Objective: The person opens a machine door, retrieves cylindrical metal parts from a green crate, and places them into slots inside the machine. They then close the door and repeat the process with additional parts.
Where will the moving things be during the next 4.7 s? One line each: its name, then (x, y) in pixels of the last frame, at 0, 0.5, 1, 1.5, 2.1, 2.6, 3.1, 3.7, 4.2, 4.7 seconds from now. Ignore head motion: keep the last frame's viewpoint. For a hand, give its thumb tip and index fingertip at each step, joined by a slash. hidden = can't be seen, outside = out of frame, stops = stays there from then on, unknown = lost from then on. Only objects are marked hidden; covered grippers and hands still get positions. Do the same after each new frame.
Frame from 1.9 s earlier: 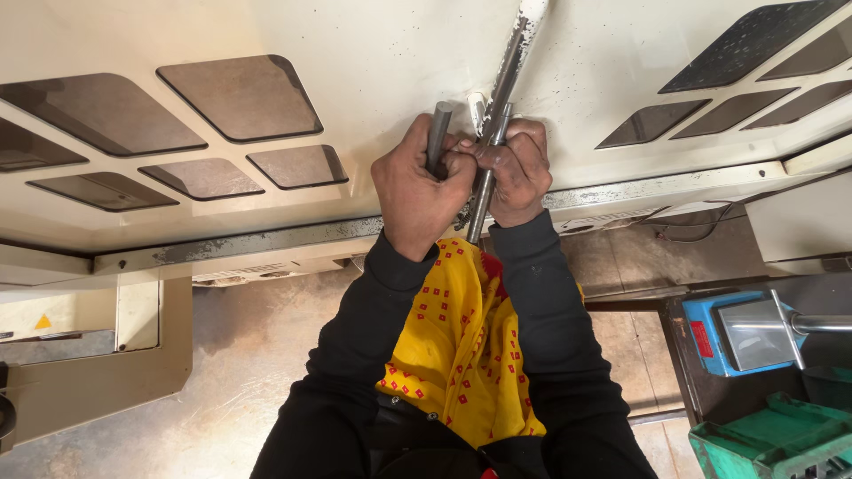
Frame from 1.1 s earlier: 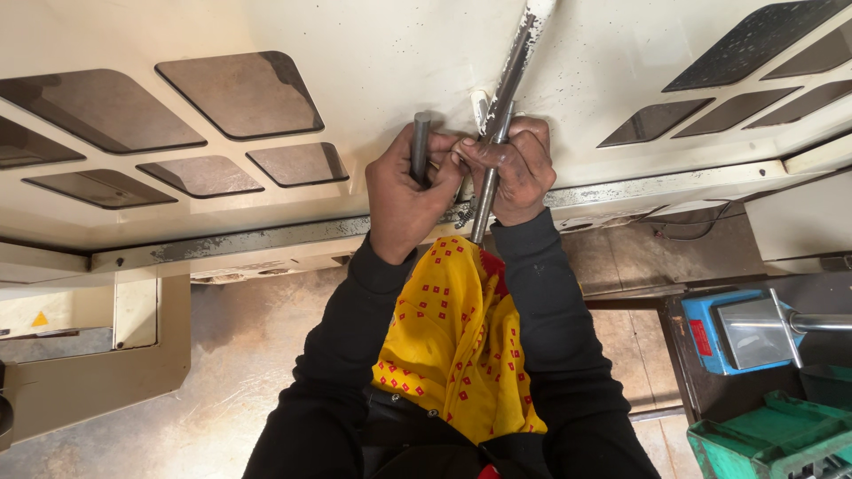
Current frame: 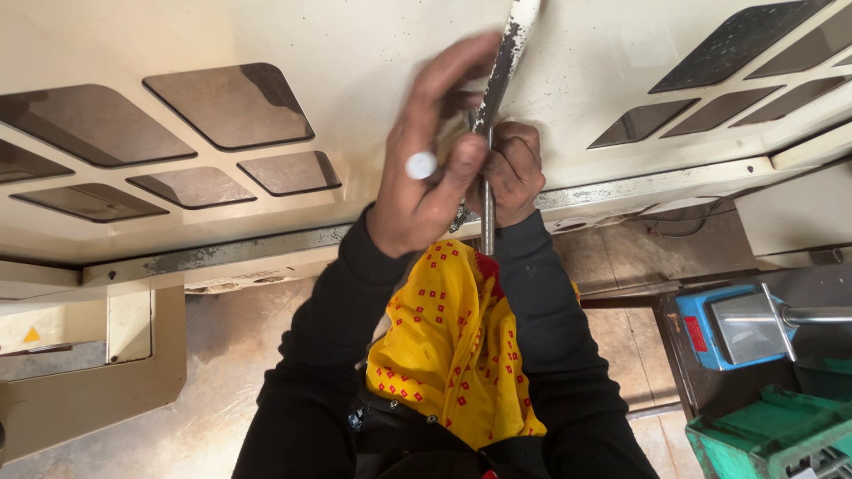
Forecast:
cream sliding machine door with windows: (257, 120) (248, 121) (166, 131) (102, 135) (45, 156) (22, 191) outside outside outside hidden
dull gray metal rod: (425, 169) (451, 135) (356, 159) (295, 176) (197, 182) outside outside (169, 205) (323, 174) (370, 239)
shiny machined metal rod: (487, 193) (487, 199) (485, 183) (486, 181) (494, 180) (490, 179) (497, 192) (514, 214) (507, 206) (571, 266)
left hand: (470, 135)/(488, 94) (494, 118)/(507, 81) (401, 122)/(409, 98) (319, 125)/(323, 109) (204, 143)/(225, 126) outside outside (110, 2)/(105, 2) (331, 169)/(337, 147) (388, 237)/(396, 223)
right hand: (466, 144)/(472, 141) (460, 151)/(471, 142) (449, 153)/(457, 147) (452, 148)/(457, 146) (460, 152)/(468, 147) (456, 147)/(461, 146) (465, 166)/(472, 157) (483, 197)/(491, 188) (473, 183)/(480, 173) (621, 358)/(623, 345)

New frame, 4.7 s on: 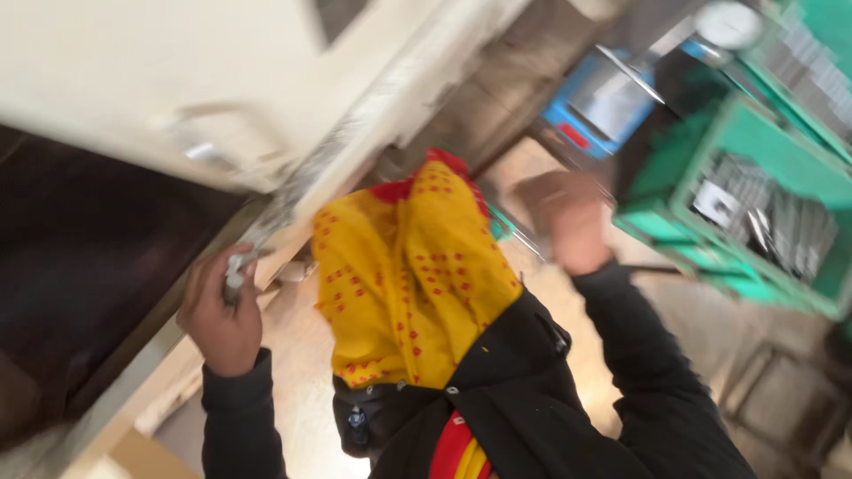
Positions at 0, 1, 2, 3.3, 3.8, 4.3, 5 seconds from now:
dull gray metal rod: (233, 282) (362, 141) (327, 145) stops
shiny machined metal rod: (429, 163) (557, 163) (618, 106) (627, 94) (619, 111) (599, 111) (615, 107)
left hand: (250, 264)/(244, 247) (388, 134)/(387, 126) (351, 134)/(352, 131) (351, 141)/(352, 135) (352, 139)/(354, 133) stops
right hand: (528, 204)/(522, 192) (555, 184)/(560, 172) (587, 120)/(607, 119) (601, 102)/(619, 102) (598, 104)/(624, 97) (610, 127)/(614, 125) (596, 115)/(612, 109)

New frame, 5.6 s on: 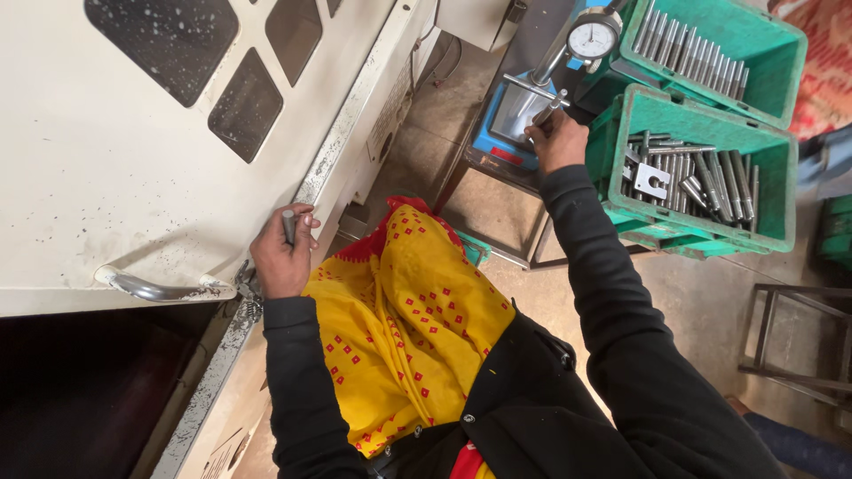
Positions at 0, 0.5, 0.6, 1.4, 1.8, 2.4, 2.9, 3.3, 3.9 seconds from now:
dull gray metal rod: (289, 228) (289, 228) (290, 229) (287, 228) (286, 227) (265, 233) (270, 230) (331, 286) (430, 337)
shiny machined metal rod: (547, 112) (547, 99) (546, 98) (544, 97) (538, 102) (607, 187) (638, 165) (648, 157) (434, 268)
square silver gauge plate with keyhole slot: (651, 181) (651, 181) (651, 181) (651, 181) (651, 181) (651, 181) (631, 179) (640, 167) (426, 310)
left hand: (307, 213)/(307, 209) (308, 213)/(307, 210) (308, 213)/(307, 210) (306, 213)/(307, 209) (304, 214)/(304, 208) (284, 219)/(286, 214) (286, 215)/(288, 211) (317, 245)/(331, 245) (396, 283)/(418, 281)
right hand: (528, 129)/(540, 125) (531, 114)/(541, 108) (530, 112)/(541, 105) (529, 110)/(537, 102) (567, 96)/(552, 94) (607, 190)/(603, 181) (622, 196)/(651, 169) (629, 174)/(655, 166) (438, 283)/(427, 267)

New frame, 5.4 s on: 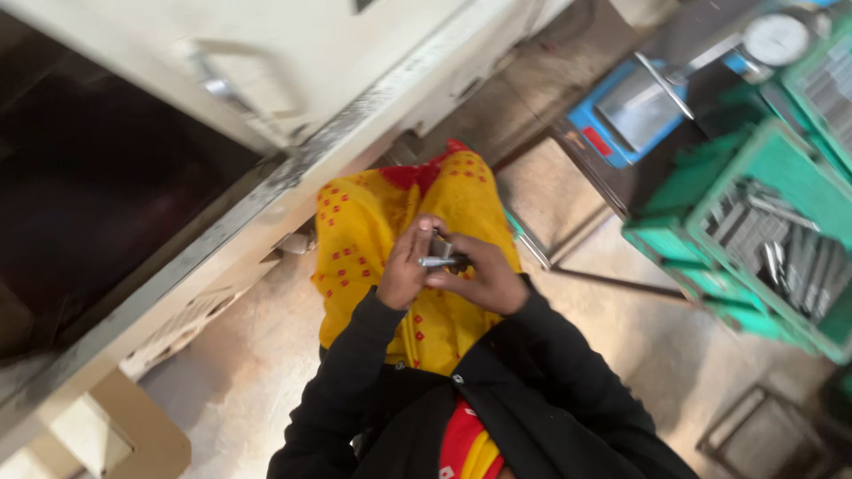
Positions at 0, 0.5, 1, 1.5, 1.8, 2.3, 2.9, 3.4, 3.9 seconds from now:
dull gray metal rod: hidden (422, 287) (415, 291) (427, 301) (452, 298) (446, 294) (445, 299) (433, 292) (431, 298)
shiny machined metal rod: (443, 262) (602, 241) (708, 208) (768, 205) (491, 245) (464, 245) (443, 245) (445, 251) (465, 241)
square silver gauge plate with keyhole slot: (441, 249) (605, 247) (712, 226) (730, 234) stops
dark C-shaped snap gauge: (718, 204) (718, 204) (732, 201) (744, 199) (483, 227) (448, 251) (440, 248) (440, 247) (437, 256)
left hand: (417, 220)/(438, 232) (442, 237)/(448, 240) (423, 238)/(430, 247) (441, 242)/(452, 249) (460, 235)/(478, 234) (438, 224)/(453, 224) (432, 225)/(448, 225) (427, 224)/(444, 229) (422, 229)/(439, 234)
right hand: (431, 279)/(434, 259) (581, 245)/(586, 239) (682, 214)/(708, 210) (723, 201)/(734, 212) (488, 250)/(498, 228) (472, 257)/(467, 230) (460, 258)/(463, 246) (446, 267)/(453, 245) (453, 261)/(459, 244)

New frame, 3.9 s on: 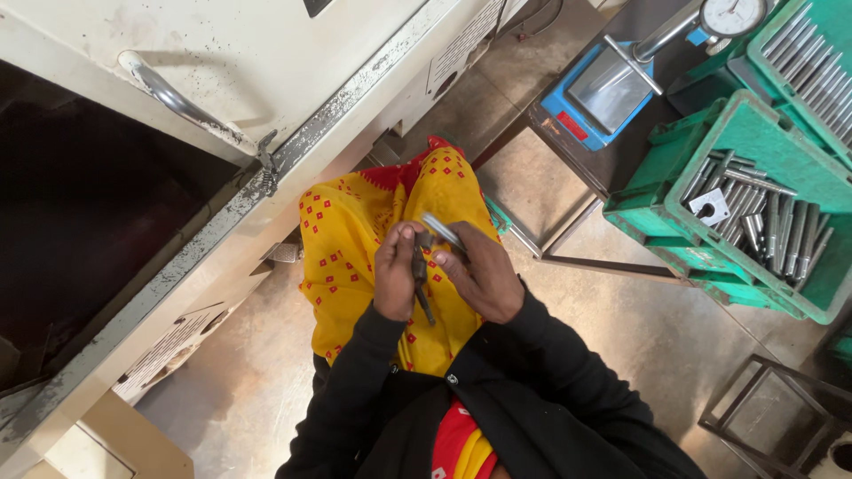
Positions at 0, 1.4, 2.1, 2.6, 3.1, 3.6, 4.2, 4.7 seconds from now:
dull gray metal rod: (421, 295) hidden (397, 292) (395, 294) (394, 288) (394, 281) (400, 289) (386, 246)
shiny machined metal rod: (447, 236) (473, 257) (664, 195) (830, 128) outside stops
shiny machined metal rod: (760, 182) (760, 182) (760, 182) (760, 182) (760, 182) (760, 182) (745, 169) (764, 168)
dark C-shaped snap gauge: (422, 253) (446, 250) (415, 251) (416, 253) (454, 260) (730, 185) (708, 198) (708, 198)
left hand: (406, 227)/(424, 231) (427, 229)/(440, 234) (396, 233)/(409, 236) (396, 235)/(408, 240) (432, 242)/(443, 246) (403, 237)/(410, 226) (409, 264)/(416, 260) (386, 220)/(397, 211)
right hand: (438, 257)/(443, 240) (448, 274)/(453, 258) (670, 181)/(659, 172) (823, 129)/(821, 118) (553, 238)/(543, 217) (699, 197)/(707, 191) (743, 174)/(753, 161) (742, 168)/(749, 156)

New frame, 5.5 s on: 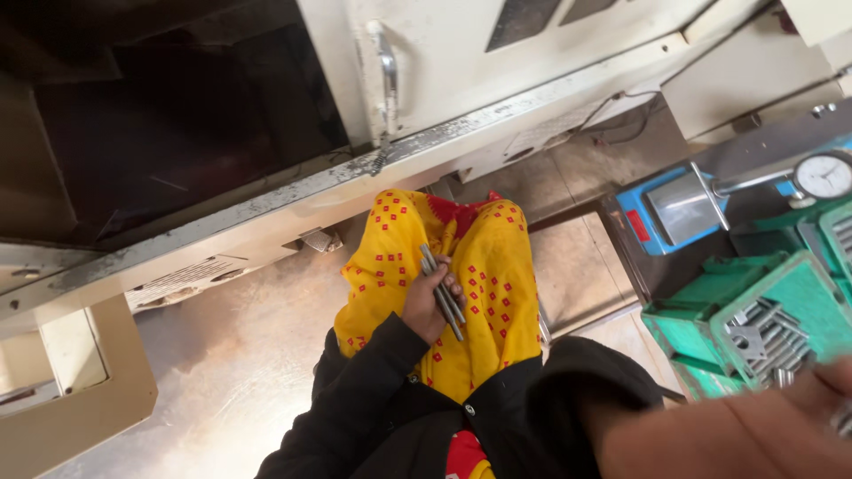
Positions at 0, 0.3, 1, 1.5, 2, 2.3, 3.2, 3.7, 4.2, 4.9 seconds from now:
cream sliding machine door with windows: (27, 266) (27, 266) (27, 266) (27, 266) (27, 266) (27, 266) (27, 266) (27, 266) (27, 266) outside
dull gray metal rod: (441, 301) (426, 296) (423, 295) (393, 259) (421, 273) (422, 273) (324, 285) (309, 256) outside outside
shiny machined metal rod: (443, 282) (425, 280) (417, 277) (383, 250) (413, 280) (416, 289) (512, 185) (439, 68) (441, 60) (424, 74)
left hand: (439, 265)/(445, 262) (424, 263)/(428, 260) (419, 260)/(422, 258) (366, 228)/(379, 225) (410, 241)/(424, 250) (412, 242)/(426, 253) (323, 255)/(339, 242) (315, 239)/(326, 226) outside outside
right hand: (695, 397)/outside (693, 417)/outside (609, 326)/(684, 311) (410, 294)/(412, 243) (409, 294)/(420, 256) (410, 297)/(420, 260) (489, 162)/(477, 160) (459, 56)/(441, 55) (447, 36)/(437, 35) (425, 62)/(417, 55)

